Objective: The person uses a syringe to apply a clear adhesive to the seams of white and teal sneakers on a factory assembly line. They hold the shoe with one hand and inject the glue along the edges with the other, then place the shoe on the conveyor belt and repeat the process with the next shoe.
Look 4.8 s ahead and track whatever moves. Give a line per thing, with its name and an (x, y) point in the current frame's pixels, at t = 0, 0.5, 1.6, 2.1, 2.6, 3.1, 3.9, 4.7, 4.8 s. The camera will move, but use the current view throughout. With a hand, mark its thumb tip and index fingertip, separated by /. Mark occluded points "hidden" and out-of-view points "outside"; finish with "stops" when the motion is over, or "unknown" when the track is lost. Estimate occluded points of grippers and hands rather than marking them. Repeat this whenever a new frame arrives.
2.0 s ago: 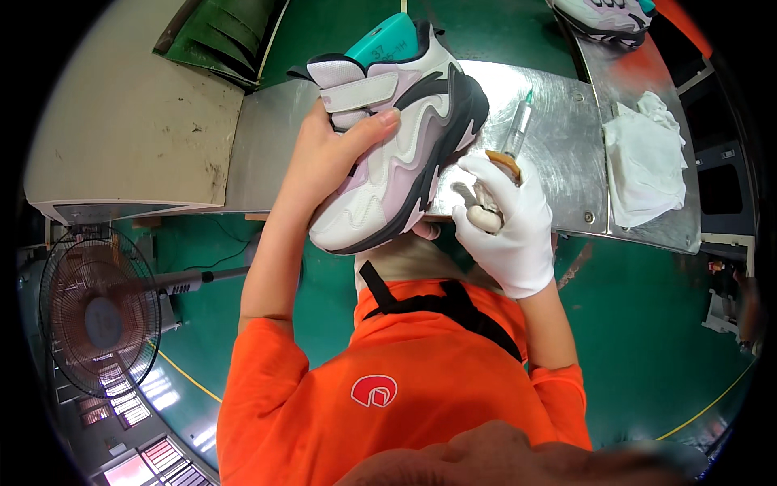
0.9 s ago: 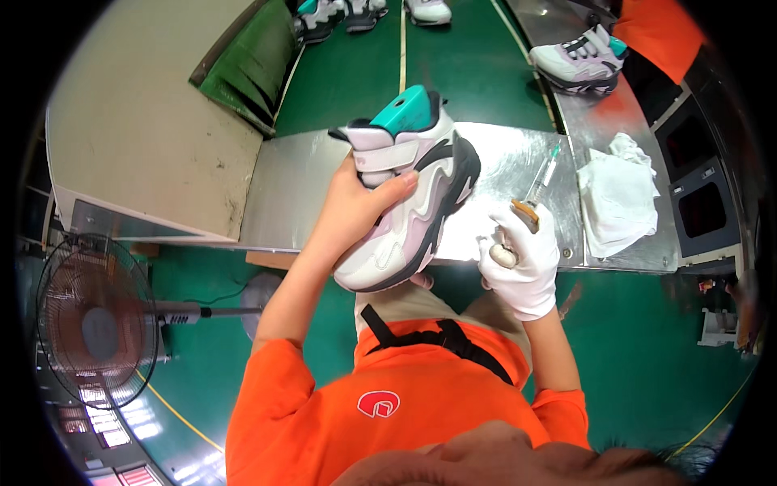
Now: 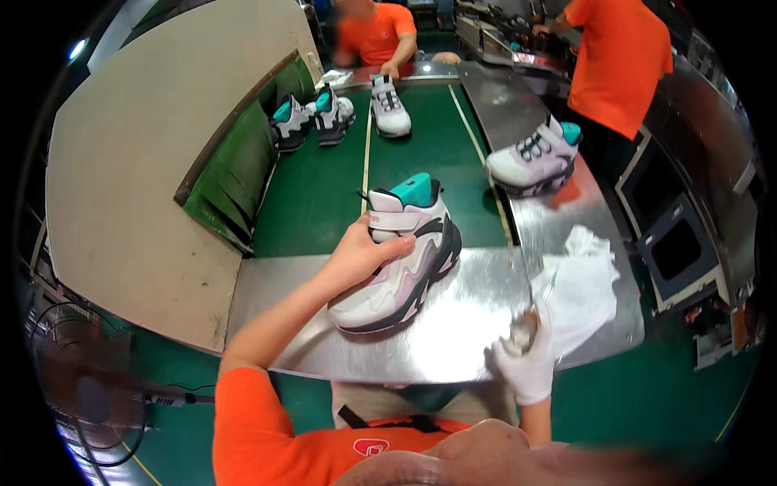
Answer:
glue syringe with teal needle: (532, 316) (563, 321) (545, 311) (570, 329) (570, 331) (479, 338) (446, 332) stops
white and lilac sneaker with teal last: (398, 261) (441, 116) (429, 120) (429, 120) (429, 120) (429, 120) (429, 120) (429, 120) hidden
white and lilac sneaker with teal last: (534, 162) (534, 162) (351, 284) (400, 331) (358, 362) (350, 345) (344, 340) (358, 341) (357, 340)
left hand: (410, 241)/(394, 222) (449, 116)/(422, 89) (368, 298)/(332, 275) (406, 303)/(405, 253) (352, 404)/(348, 406) (342, 379)/(344, 376) (346, 370)/(348, 368) stops
right hand: (495, 344)/(531, 304) (504, 345)/(548, 312) (511, 334)/(544, 306) (540, 360)/(564, 325) (554, 369)/(567, 325) (537, 380)/(499, 332) (533, 371)/(472, 346) (500, 354)/(457, 333) (500, 354)/(458, 333)

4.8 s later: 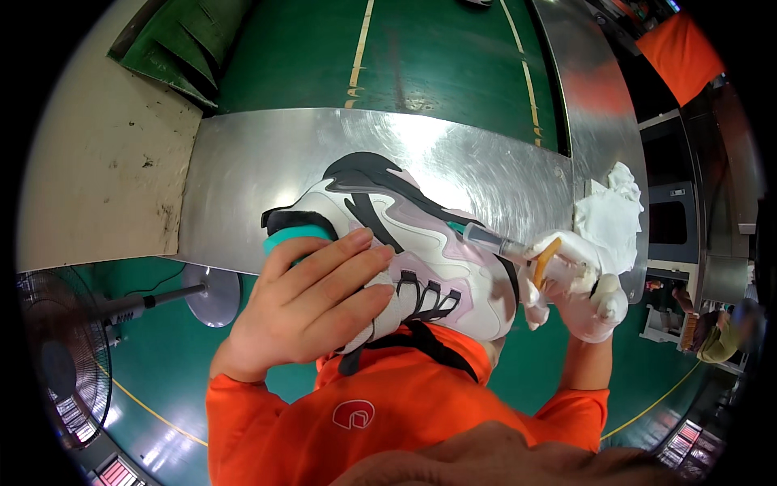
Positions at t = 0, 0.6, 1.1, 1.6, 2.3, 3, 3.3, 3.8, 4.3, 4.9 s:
glue syringe with teal needle: (510, 249) (529, 270) (549, 293) (551, 310) (546, 335) (534, 340) (505, 318) (495, 319) (556, 239) (464, 123)
white and lilac sneaker with teal last: (398, 250) (400, 254) (410, 263) (419, 286) (417, 290) (427, 289) (454, 268) (452, 252) (403, 288) (378, 249)
left hand: (361, 293)/(371, 292) (357, 292)/(374, 286) (366, 306)/(365, 291) (385, 350)/(362, 331) (374, 341)/(370, 343) (385, 335)/(382, 325) (391, 293)/(388, 250) (402, 277)/(392, 219) (357, 330)/(366, 349) (306, 278)/(314, 271)
right hand: (607, 315)/(518, 250) (615, 337)/(536, 271) (619, 362)/(553, 292) (607, 374)/(549, 308) (584, 400)/(536, 328) (523, 427)/(526, 341) (466, 400)/(499, 337) (460, 392)/(488, 342) (521, 316)/(540, 264) (461, 215)/(435, 190)

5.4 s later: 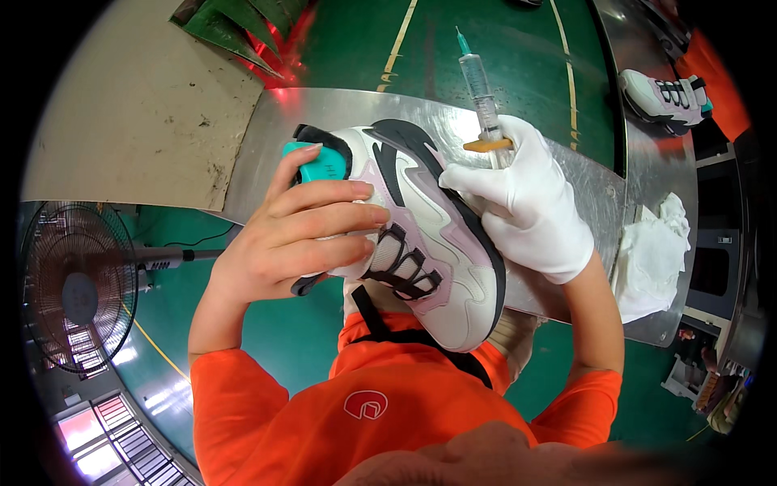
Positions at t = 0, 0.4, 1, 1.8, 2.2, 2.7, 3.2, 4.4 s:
glue syringe with teal needle: (484, 107) (481, 107) (471, 101) (482, 71) (470, 44) (647, 283) (638, 299) (734, 281)
white and lilac sneaker with teal last: (413, 231) (411, 232) (412, 234) (406, 232) (415, 235) (451, 186) (436, 203) (540, 262)
left hand: (353, 263)/(354, 247) (350, 258)/(355, 244) (343, 253)/(360, 243) (340, 254)/(358, 239) (343, 248)/(363, 228) (489, 170)/(488, 113) (522, 206)/(546, 152) (631, 188)/(628, 116)
right hand: (484, 193)/(455, 175) (489, 191)/(473, 180) (473, 189)/(455, 179) (479, 161)/(463, 138) (460, 125)/(454, 94) (601, 309)/(654, 271) (601, 320)/(631, 291) (692, 409)/(729, 266)

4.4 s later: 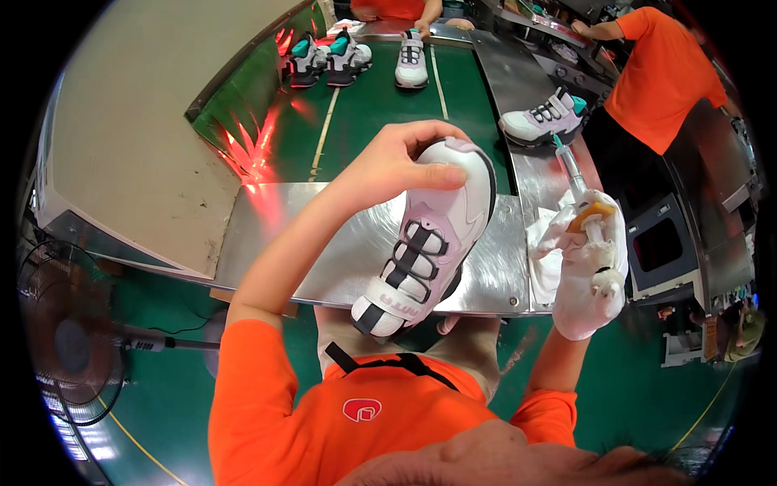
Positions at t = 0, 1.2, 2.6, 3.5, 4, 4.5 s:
glue syringe with teal needle: (578, 188) (601, 279) (591, 277) (618, 135) (600, 253) (554, 264)
white and lilac sneaker with teal last: (427, 237) (489, 248) (485, 248) (462, 281) (427, 259) (396, 237)
left hand: (463, 178)/(466, 145) (567, 219)/(562, 227) (562, 221)/(558, 227) (521, 265)/(534, 218) (474, 217)/(490, 177) (421, 171)/(445, 148)
right hand: (599, 276)/(585, 189) (634, 362)/(604, 287) (621, 362)/(599, 291) (544, 150)/(592, 126) (569, 260)/(601, 232) (590, 321)/(568, 269)

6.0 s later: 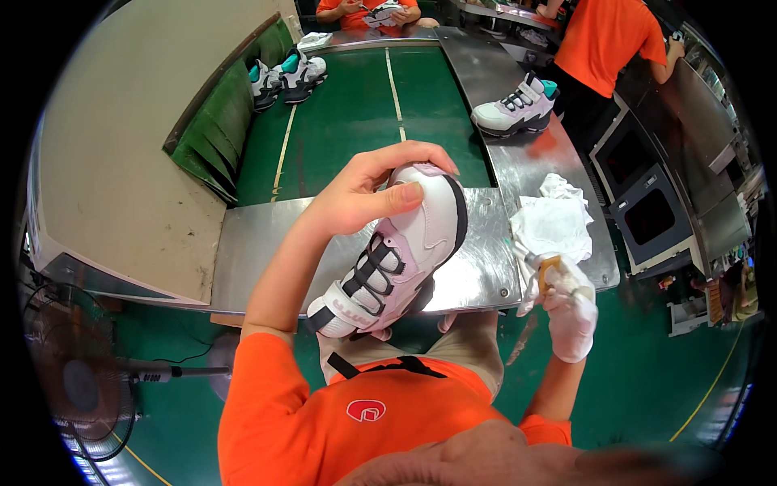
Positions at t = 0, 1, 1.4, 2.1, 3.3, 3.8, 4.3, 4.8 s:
glue syringe with teal needle: (537, 262) (517, 224) (497, 217) (418, 204) (539, 263) (572, 204) (581, 231) (556, 266)
white and lilac sneaker with teal last: (395, 253) (395, 252) (386, 243) (351, 225) (385, 54) (396, 69) stops
left hand: (424, 196)/(445, 171) (430, 193)/(448, 166) (403, 179)/(423, 151) (312, 152)/(331, 133) (355, 38)/(337, 41) (506, 164)/(516, 159) (533, 186)/(554, 186) (495, 102)/(489, 82)
right hand: (557, 286)/(540, 259) (602, 346)/(550, 224) (584, 323)/(524, 206) (502, 294)/(430, 208) (489, 301)/(508, 282) (591, 215)/(575, 214) (570, 265)/(577, 244) (525, 291)/(545, 276)

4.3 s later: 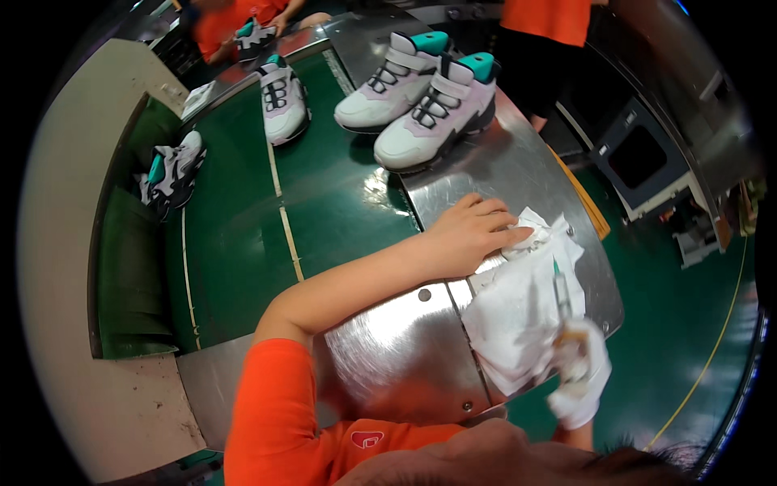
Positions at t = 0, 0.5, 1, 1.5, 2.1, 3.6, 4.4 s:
glue syringe with teal needle: (565, 310) (538, 331) (530, 310) (512, 352) (512, 345) (339, 427) (346, 439)
white and lilac sneaker with teal last: (388, 85) (400, 87) (376, 197) (333, 395) (313, 439) (289, 446) (294, 444)
left hand: (489, 233)/(521, 226) (412, 105)/(399, 74) (375, 229)/(349, 179) (351, 446)/(307, 410) (297, 470)/(295, 472) (296, 475)/(292, 479) (297, 477)/(295, 478)
right hand: (543, 388)/(561, 319) (497, 386)/(525, 344) (489, 349)/(518, 312) (467, 386)/(504, 344) (489, 385)/(509, 330) outside/(353, 419) outside/(371, 423)

